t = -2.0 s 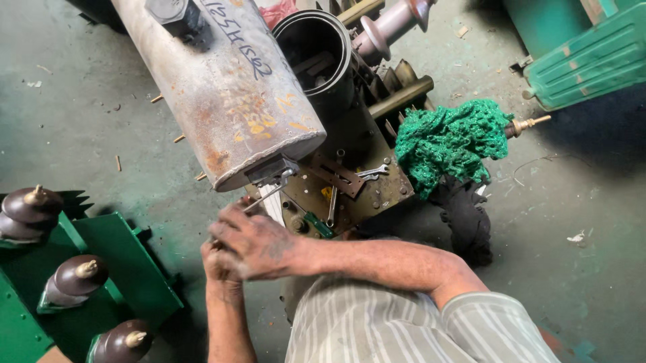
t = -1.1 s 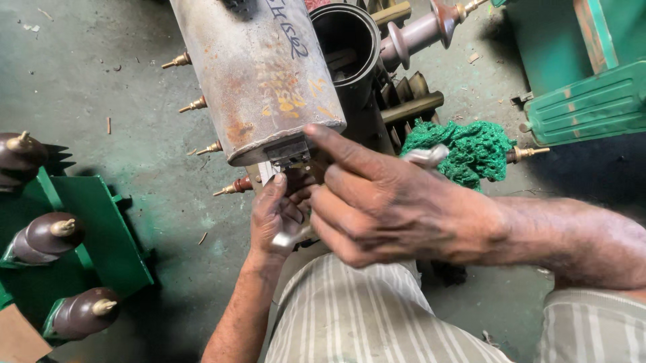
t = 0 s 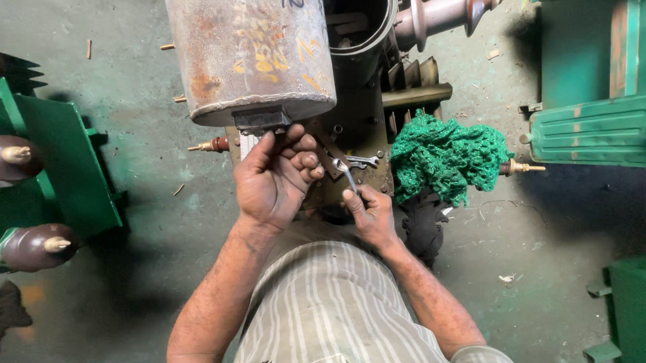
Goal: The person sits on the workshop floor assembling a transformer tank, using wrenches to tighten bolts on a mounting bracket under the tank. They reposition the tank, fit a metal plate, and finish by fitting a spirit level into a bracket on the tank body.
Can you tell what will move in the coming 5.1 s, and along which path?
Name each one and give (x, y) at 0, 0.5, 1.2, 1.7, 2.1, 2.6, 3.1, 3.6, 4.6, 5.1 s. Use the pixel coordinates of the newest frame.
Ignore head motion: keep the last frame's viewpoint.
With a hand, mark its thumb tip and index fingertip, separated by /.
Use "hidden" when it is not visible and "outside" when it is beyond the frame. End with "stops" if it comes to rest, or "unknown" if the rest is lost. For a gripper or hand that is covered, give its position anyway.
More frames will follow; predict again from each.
long offset ring spanner: (352, 185) (356, 181) (365, 160) (368, 172) (354, 170) (332, 135) (351, 134) (234, 159) (259, 150) (283, 162)
left hand: (265, 132)/(297, 132) (268, 133)/(296, 132) (307, 98)/(333, 104) (292, 156)/(307, 139) (276, 139)/(284, 137) (294, 141)/(296, 136) (298, 139)/(303, 135) (275, 161)/(290, 157) (225, 187)/(236, 183) (275, 162)/(288, 157)
right hand: (345, 194)/(345, 200) (349, 192)/(351, 200) (360, 170)/(362, 181) (363, 183)/(362, 192) (356, 175)/(354, 167) (333, 135)/(330, 131) (364, 143)/(362, 130) (203, 198)/(201, 167) (205, 170)/(211, 150) unknown

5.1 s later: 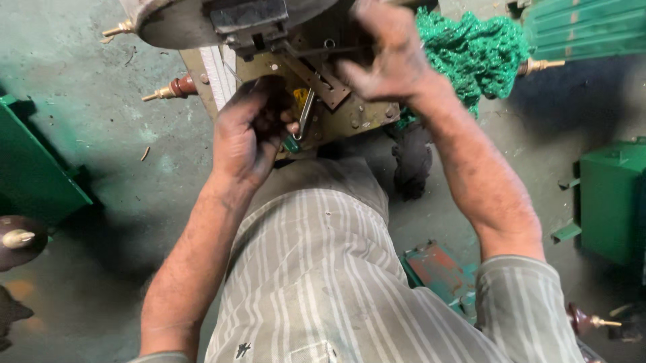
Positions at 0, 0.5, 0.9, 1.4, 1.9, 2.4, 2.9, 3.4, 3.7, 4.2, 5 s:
long offset ring spanner: (272, 85) (336, 96) (424, 111) (341, 164) (348, 137) (350, 129) (335, 159) (337, 153) (332, 154) (333, 156) (317, 91)
left hand: (259, 89)/(272, 81) (272, 59)/(291, 54) (281, 59)/(294, 53) (280, 64)/(297, 56) (258, 71)/(288, 55) (273, 74)/(280, 71) (259, 62)/(277, 65) (259, 68)/(286, 63) (274, 74)/(286, 69) (268, 105)/(281, 86) (257, 97)/(264, 88)

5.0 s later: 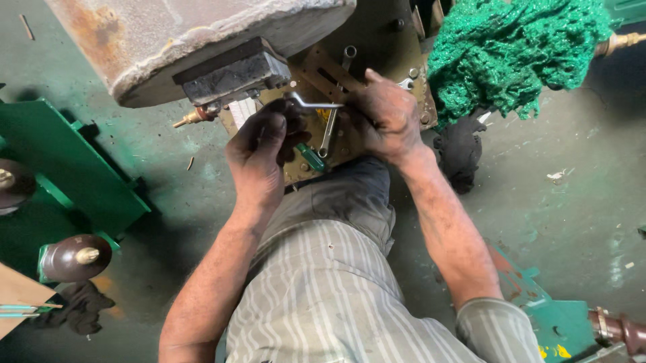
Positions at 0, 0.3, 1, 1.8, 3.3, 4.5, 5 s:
long offset ring spanner: (339, 106) (335, 90) (350, 72) (249, 122) (284, 102) (363, 159) (341, 176)
left hand: (275, 122)/(283, 110) (278, 97)/(290, 92) (292, 88)/(305, 80) (228, 121)/(239, 109) (202, 127)/(213, 115) (288, 89)/(297, 82) (293, 113)/(309, 96)
right hand: (350, 113)/(350, 103) (341, 94)/(344, 81) (363, 76)/(349, 55) (213, 184)/(199, 156) (242, 136)/(252, 135) (364, 172)/(386, 131) (341, 182)/(336, 179)

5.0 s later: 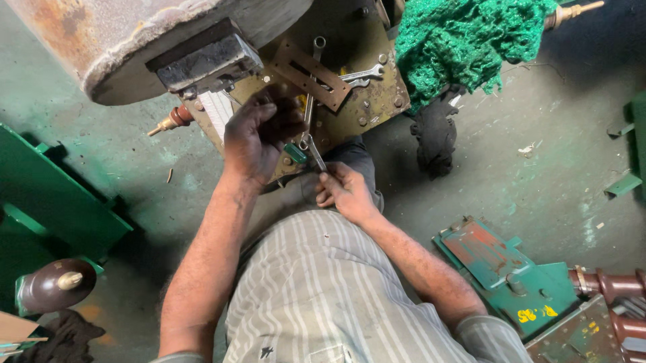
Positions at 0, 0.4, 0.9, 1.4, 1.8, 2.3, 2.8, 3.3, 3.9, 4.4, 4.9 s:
long offset ring spanner: (322, 166) (328, 159) (277, 93) (285, 81) (298, 81) (221, 119) (219, 103) (236, 94) (258, 82) (231, 109) (238, 106)
left hand: (267, 107)/(281, 88) (273, 106)/(266, 89) (231, 104)/(241, 98) (237, 96)/(252, 100) (242, 99)/(252, 89) (98, 160)/(105, 150) (228, 93)/(229, 97) (227, 92)/(233, 93) (228, 93)/(234, 86) (207, 109)/(226, 85) (135, 149)/(146, 138)
right hand: (323, 172)/(318, 170) (327, 165)/(323, 158) (290, 97)/(281, 83) (300, 84)/(295, 66) (351, 110)/(336, 70) (192, 158)/(191, 132) (214, 125)/(209, 113) (231, 117)/(231, 111) (265, 97)/(277, 86) (219, 143)/(213, 95) (211, 136)/(212, 126)

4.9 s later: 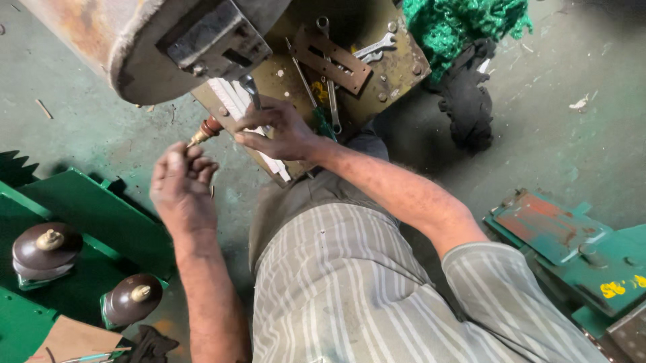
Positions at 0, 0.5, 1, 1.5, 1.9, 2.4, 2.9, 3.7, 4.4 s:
long offset ring spanner: (256, 103) (279, 87) (341, 116) (375, 130) (379, 134) (375, 136) (341, 121) (305, 68) (170, 80)
left hand: (174, 157)/(181, 147) (222, 98)/(227, 92) (235, 94)/(250, 88) (246, 93)/(255, 90) (243, 94)/(257, 83) (279, 105)/(279, 99) (284, 111)/(269, 93) (232, 85)/(203, 84) (244, 95)/(216, 84)
right hand: (237, 135)/(237, 126) (288, 98)/(275, 107) (345, 129)/(345, 133) (364, 129)/(376, 125) (366, 131)/(377, 119) (368, 136)/(373, 113) (336, 130)/(333, 117) (296, 75)/(314, 53) (208, 215)/(180, 69)

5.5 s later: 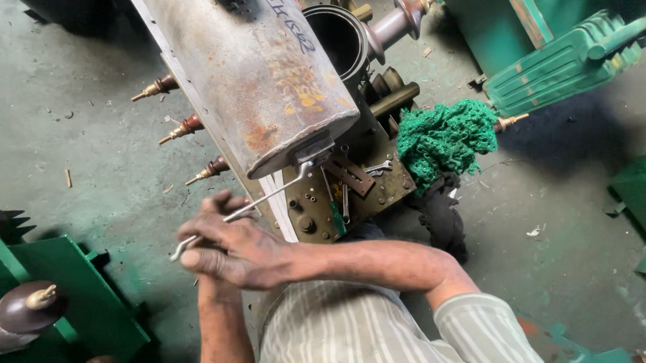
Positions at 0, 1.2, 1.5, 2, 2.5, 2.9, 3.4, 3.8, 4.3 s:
long offset ring spanner: (245, 209) (268, 197) (322, 185) (379, 174) (382, 177) (356, 168) (368, 174) stops
brown slotted rectangular plate: (348, 172) (348, 172) (348, 172) (348, 172) (348, 172) (348, 172) (341, 169) (340, 168) (335, 171)
left hand: (211, 206)/(227, 199) (253, 218)/(241, 206) (271, 218)/(274, 214) (280, 184)/(308, 184) (292, 175)/(309, 177) (282, 178)/(299, 180) (274, 183)/(307, 173) (277, 178)/(302, 172) (285, 174)/(306, 171)
right hand: (191, 259)/(180, 234) (227, 249)/(228, 226) (303, 206)/(318, 202) (360, 193)/(377, 164) (374, 182)/(378, 177) (346, 172)/(352, 155) (339, 180)/(347, 158) (336, 185)/(346, 159) (323, 187)/(338, 158)

